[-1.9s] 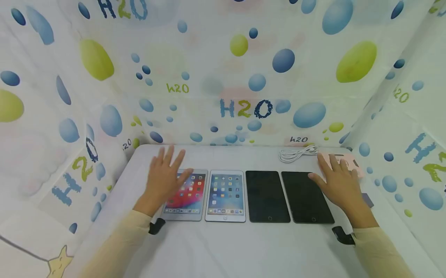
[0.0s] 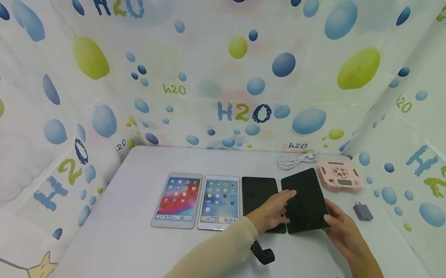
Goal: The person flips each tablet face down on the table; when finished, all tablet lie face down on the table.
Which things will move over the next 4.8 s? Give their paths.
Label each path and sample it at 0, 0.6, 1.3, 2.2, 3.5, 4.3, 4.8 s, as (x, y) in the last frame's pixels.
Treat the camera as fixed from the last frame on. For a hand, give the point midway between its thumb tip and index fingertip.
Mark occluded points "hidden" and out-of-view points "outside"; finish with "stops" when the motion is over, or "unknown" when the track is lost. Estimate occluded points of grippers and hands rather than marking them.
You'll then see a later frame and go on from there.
left hand: (287, 191) (297, 191) (291, 197) (286, 212) (244, 200) (247, 201) (251, 195)
right hand: (317, 206) (295, 206) (319, 219) (319, 226) (292, 208) (282, 207) (274, 208)

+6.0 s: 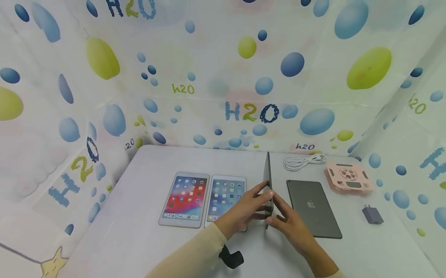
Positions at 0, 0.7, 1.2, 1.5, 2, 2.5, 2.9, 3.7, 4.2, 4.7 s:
dark gray tablet: (268, 191) (270, 193) (271, 201) (271, 203) stops
gold tablet with blue wallpaper: (226, 202) (226, 202) (226, 202) (226, 202) (226, 202) (226, 202) (227, 202) (226, 199) (225, 196) (234, 191)
left hand: (264, 187) (251, 192) (248, 203) (249, 207) (249, 205) (215, 196) (212, 200) (221, 196) (225, 199) (223, 193)
right hand: (263, 203) (275, 211) (280, 218) (282, 221) (282, 222) (250, 214) (241, 210) (231, 207) (225, 207) (225, 206)

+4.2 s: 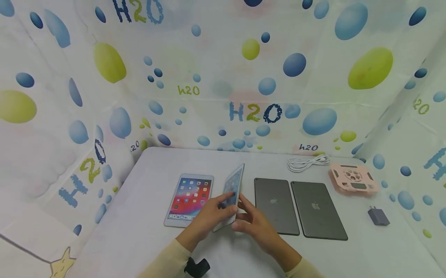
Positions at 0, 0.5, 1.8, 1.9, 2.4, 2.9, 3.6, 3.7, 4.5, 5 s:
gold tablet with blue wallpaper: (230, 196) (239, 192) (234, 199) (234, 199) (234, 201) stops
left hand: (230, 200) (228, 193) (213, 202) (212, 203) (211, 202) (210, 201) (209, 203) (209, 203) (182, 194) (169, 201)
right hand: (230, 207) (230, 206) (241, 212) (240, 212) (241, 212) (240, 209) (239, 208) (239, 208) (220, 203) (199, 205)

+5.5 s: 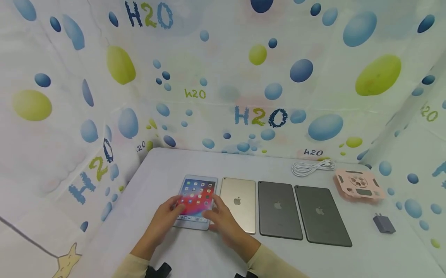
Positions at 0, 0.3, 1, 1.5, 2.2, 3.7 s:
gold tablet with red wallpaper: (194, 202) (194, 200) (192, 193) (195, 186) (191, 186) (196, 198)
left hand: (178, 201) (182, 197) (192, 194) (185, 186) (170, 185) (172, 201)
right hand: (202, 202) (203, 202) (187, 200) (183, 201) (198, 200) (203, 202)

